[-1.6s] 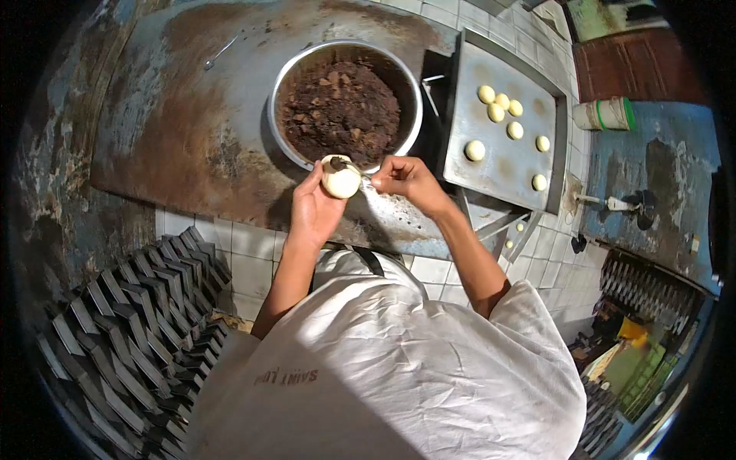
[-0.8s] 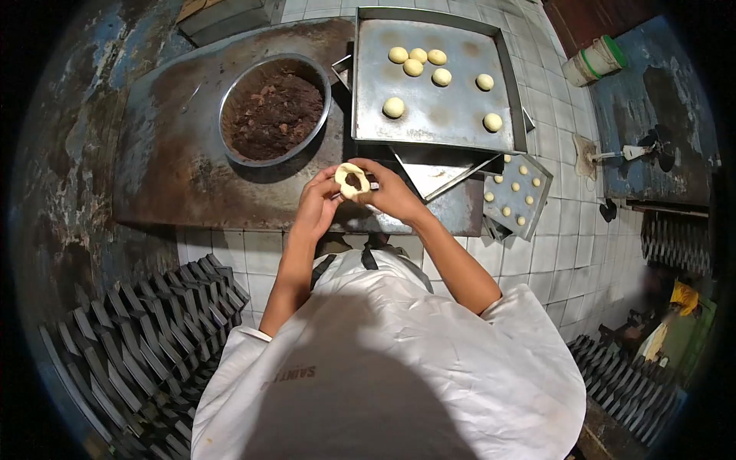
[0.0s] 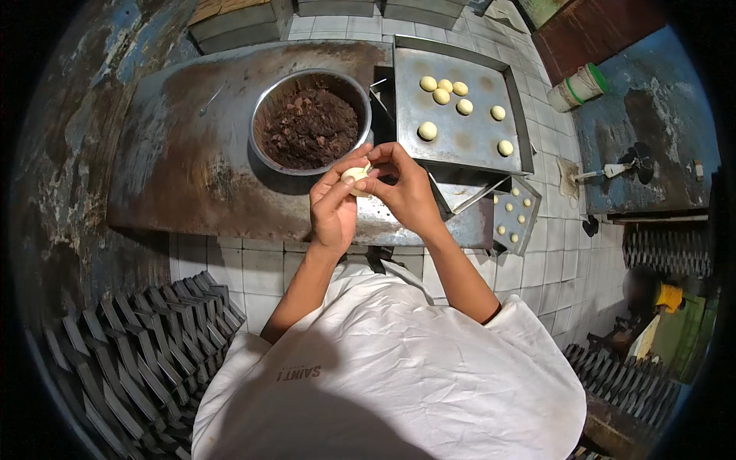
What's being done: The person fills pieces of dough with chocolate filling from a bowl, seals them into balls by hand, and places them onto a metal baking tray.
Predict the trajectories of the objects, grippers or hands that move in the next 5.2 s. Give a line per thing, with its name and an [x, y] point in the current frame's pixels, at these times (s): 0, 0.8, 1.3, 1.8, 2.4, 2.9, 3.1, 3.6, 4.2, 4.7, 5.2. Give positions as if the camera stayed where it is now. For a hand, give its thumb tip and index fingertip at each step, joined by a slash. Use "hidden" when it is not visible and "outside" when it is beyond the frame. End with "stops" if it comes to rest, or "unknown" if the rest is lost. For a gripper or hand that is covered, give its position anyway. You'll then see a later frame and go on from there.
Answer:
metal spoon: hidden hidden hidden hidden [429, 198] [429, 198] [429, 198] [429, 198] [405, 213] [363, 187] [296, 149]
pale dough ball: [358, 179] [323, 179] [358, 174] [428, 172] [465, 139] stops
pale dough ball: [442, 97] [442, 97] [442, 97] [442, 97] [442, 97] [442, 97] [440, 96] [443, 130] [337, 201] [267, 199] [291, 175]
left hand: [345, 170]/[359, 157] [305, 169]/[321, 163] [348, 161]/[361, 160] [432, 144]/[441, 156] [393, 167]/[395, 162] [330, 199]/[331, 193] [338, 189]/[339, 183] [452, 121]/[447, 117] [320, 178]/[332, 177] [242, 182]/[252, 181] [265, 157]/[276, 153]
right hand: [363, 177]/[369, 160] [323, 179]/[327, 168] [356, 175]/[362, 170] [437, 167]/[441, 162] [470, 151]/[471, 140] [449, 121]/[448, 105] [445, 95]/[446, 87] [471, 116]/[459, 118] [418, 223]/[415, 211] [304, 152]/[306, 152] [309, 152]/[320, 155]

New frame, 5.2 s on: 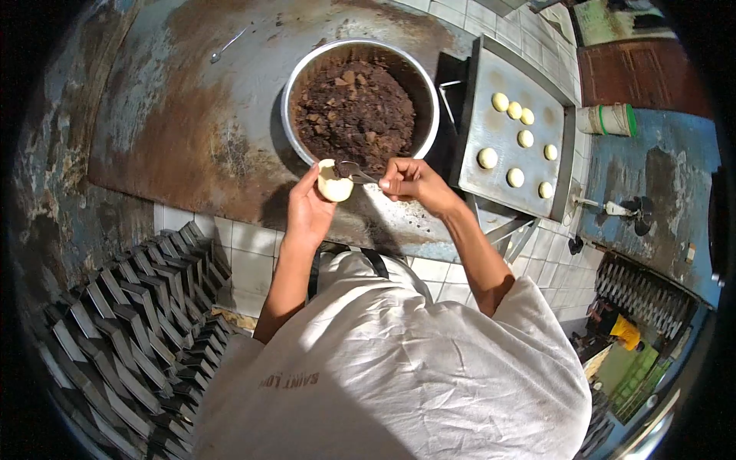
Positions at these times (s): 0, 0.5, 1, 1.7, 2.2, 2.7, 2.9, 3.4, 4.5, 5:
metal spoon: [363, 176] [457, 235] [449, 240] hidden hidden hidden hidden hidden [458, 235] [458, 235]
pale dough ball: [335, 182] [429, 203] [442, 227] [437, 241] [432, 240] [404, 242] [405, 252] [421, 244] [500, 122] [496, 120]
left hand: [313, 166]/[326, 160] [424, 191]/[439, 188] [440, 223]/[458, 218] [441, 267]/[445, 238] [433, 273]/[454, 254] [399, 241]/[420, 242] [411, 273]/[436, 258] [418, 252]/[434, 248] [472, 203]/[471, 193] [414, 235]/[415, 227]
right hand: [379, 184]/[391, 189] [455, 237]/[452, 243] [449, 237]/[445, 239] [464, 265]/[466, 251] [444, 270]/[454, 252] [417, 268]/[434, 253] [416, 271]/[422, 263] [429, 267]/[438, 257] [502, 140]/[512, 115] [486, 111]/[488, 88]

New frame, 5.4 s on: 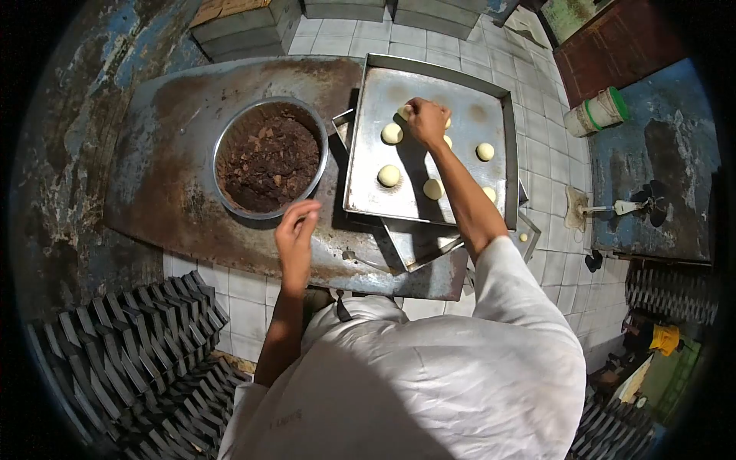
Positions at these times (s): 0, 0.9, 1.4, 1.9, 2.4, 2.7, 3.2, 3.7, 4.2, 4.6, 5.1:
metal spoon: [366, 262] [359, 260] [303, 234] [238, 201] [339, 253] [355, 265] hidden hidden hidden hidden hidden
pale dough ball: [406, 112] [274, 243] [218, 229] [221, 220] [289, 227] [320, 244] [333, 262] [291, 261] [245, 277] [226, 275] [227, 271]
left hand: [313, 214]/[318, 207] [254, 228]/[271, 227] [202, 218]/[210, 217] [205, 210]/[214, 208] [263, 212]/[280, 208] [297, 226]/[316, 221] [313, 248]/[326, 244] [288, 265]/[283, 242] [228, 278]/[244, 254] [209, 261]/[222, 261] [213, 261]/[227, 259]
right hand: [409, 110]/[408, 105] [364, 259]/[368, 252] [258, 195]/[261, 194] [248, 202]/[250, 205] [338, 263]/[342, 266] [363, 269]/[362, 272] [340, 267]/[332, 248] [298, 279]/[299, 264] [241, 281]/[249, 270] [227, 275]/[231, 271] [226, 283]/[227, 270]

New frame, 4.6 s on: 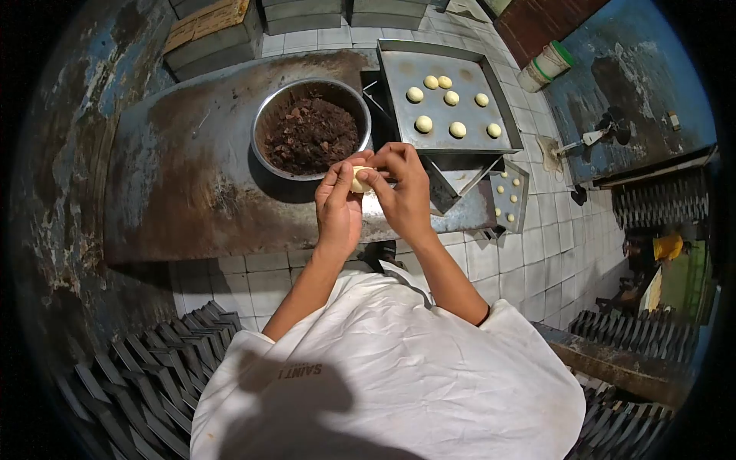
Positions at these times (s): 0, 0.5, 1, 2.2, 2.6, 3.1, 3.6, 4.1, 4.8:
metal spoon: hidden hidden hidden hidden hidden [461, 144] [403, 152] [351, 162] [312, 151]
pale dough ball: [360, 179] [350, 186] [395, 164] [471, 64] [469, 74] stops
pale dough ball: [445, 82] [445, 82] [445, 82] [445, 82] [445, 82] [449, 105] [385, 171] [284, 213] [296, 187]
left hand: [344, 165]/[360, 161] [336, 176]/[350, 172] [385, 144]/[393, 149] [376, 150]/[376, 150] [399, 127]/[398, 127] [460, 90]/[454, 89] [376, 146]/[386, 146] [262, 190]/[271, 191] [273, 171]/[281, 168]
right hand: [367, 174]/[374, 166] [356, 192]/[357, 177] [401, 167]/[400, 157] [467, 60]/[470, 56] [453, 73]/[452, 68] [468, 86]/[461, 91] [402, 148]/[390, 163] [363, 165]/[364, 161] [325, 150]/[336, 150]

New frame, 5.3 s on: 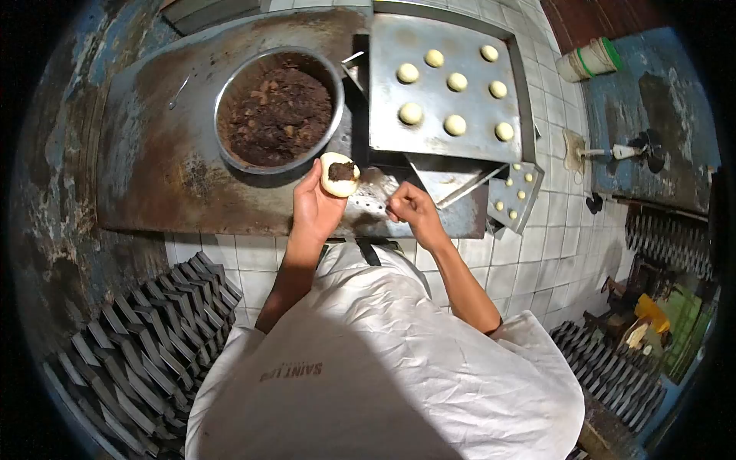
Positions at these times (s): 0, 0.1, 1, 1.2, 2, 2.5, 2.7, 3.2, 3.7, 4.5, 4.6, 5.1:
metal spoon: [381, 201] [386, 195] hidden hidden hidden hidden hidden hidden hidden [406, 183] [406, 183] hidden
pale dough ball: [338, 175] [355, 176] [355, 190] [328, 179] [292, 184] [287, 187] [295, 186] [320, 176] [355, 114] [401, 41] [406, 35] [406, 35]
pale dough ball: [434, 58] [434, 58] [434, 58] [434, 58] [434, 58] [434, 58] [434, 58] [434, 58] [434, 58] [434, 58] [430, 63] [407, 96]
left hand: [313, 162]/[331, 155] [336, 164]/[354, 159] [354, 216]/[354, 183] [324, 196]/[317, 180] [229, 200]/[246, 192] [233, 207]/[251, 198] [230, 211]/[247, 203] [290, 163]/[303, 171] [400, 117]/[404, 108] [277, 184]/[282, 178] [286, 178]/[289, 172] [424, 83]/[416, 78]
right hand: [391, 200]/[395, 208] [396, 202]/[400, 210] [370, 211]/[366, 180] [342, 205]/[339, 180] [258, 227]/[257, 210] [245, 241]/[242, 226] [251, 229]/[252, 217] [298, 201]/[301, 182] [390, 140]/[379, 135] [396, 29]/[402, 13] [417, 27]/[422, 17] [443, 76]/[432, 78]

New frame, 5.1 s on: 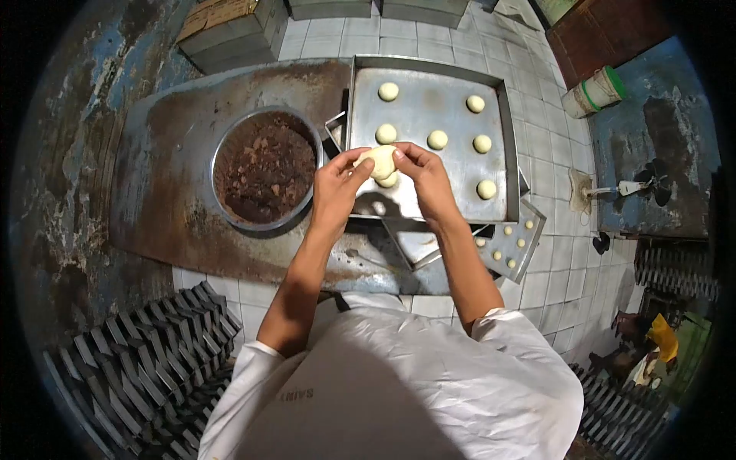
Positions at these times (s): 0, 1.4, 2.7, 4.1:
pale dough ball: [381, 161] [226, 256] [329, 243] [269, 245]
left hand: [373, 162]/[370, 153] [191, 249]/[199, 245] [304, 240]/[327, 238] [205, 268]/[218, 270]
right hand: [395, 150]/[386, 152] [272, 205]/[277, 202] [343, 247]/[331, 238] [226, 284]/[227, 274]

